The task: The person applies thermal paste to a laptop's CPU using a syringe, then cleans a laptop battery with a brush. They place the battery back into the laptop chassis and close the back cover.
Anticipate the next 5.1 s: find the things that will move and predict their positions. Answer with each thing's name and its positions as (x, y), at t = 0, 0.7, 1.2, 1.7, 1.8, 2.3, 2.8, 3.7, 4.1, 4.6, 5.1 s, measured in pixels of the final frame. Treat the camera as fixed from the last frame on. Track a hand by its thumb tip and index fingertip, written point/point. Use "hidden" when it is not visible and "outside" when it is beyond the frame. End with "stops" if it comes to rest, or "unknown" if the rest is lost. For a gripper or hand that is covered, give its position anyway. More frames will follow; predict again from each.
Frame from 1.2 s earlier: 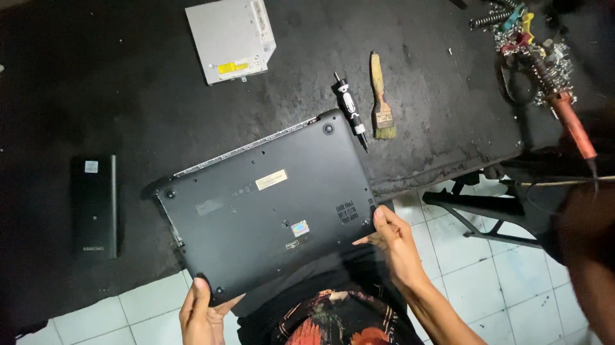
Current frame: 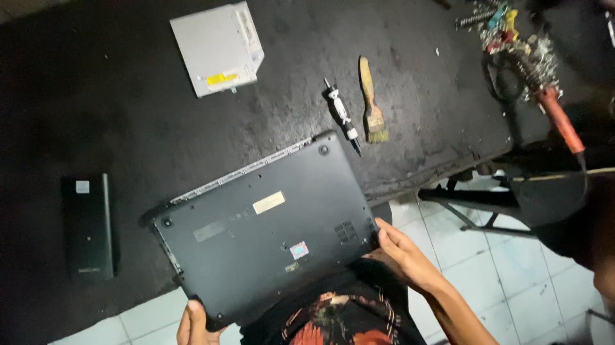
black laptop: (267, 231) (278, 240) (268, 227) (267, 221) (271, 218) (262, 187) (251, 168) (254, 163) stops
left hand: (192, 300)/(204, 289) (200, 302)/(202, 296) (197, 301)/(198, 296) (194, 298)/(209, 291) (193, 307)/(216, 288) (199, 279)/(231, 295) (234, 207)/(222, 172) (249, 186)/(222, 149) (220, 168)/(188, 128) (218, 168)/(176, 130) (218, 167)/(173, 128)
right hand: (380, 232)/(375, 217) (357, 169)/(364, 145) (329, 135)/(328, 114) (314, 159)/(315, 109) (297, 215)/(289, 183) (287, 254)/(261, 225) (283, 177)/(268, 146) (259, 199)/(238, 169) (253, 195)/(227, 163) (222, 163)/(205, 117) (256, 156)/(257, 95)

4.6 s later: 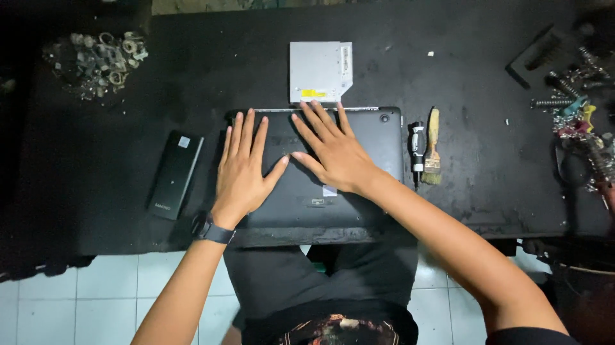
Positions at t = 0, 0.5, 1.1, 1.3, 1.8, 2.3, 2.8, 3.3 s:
black and white screwdriver: (417, 150) (417, 150) (417, 150) (417, 150) (417, 150) (419, 133) (444, 79) (418, 84)
right hand: (294, 156)/(291, 118) (321, 159)/(337, 111) (306, 198)/(304, 160) (294, 195)/(301, 157) (286, 200)/(285, 162) (408, 152)/(417, 124) (434, 89)/(475, 60) (398, 100)/(437, 68)

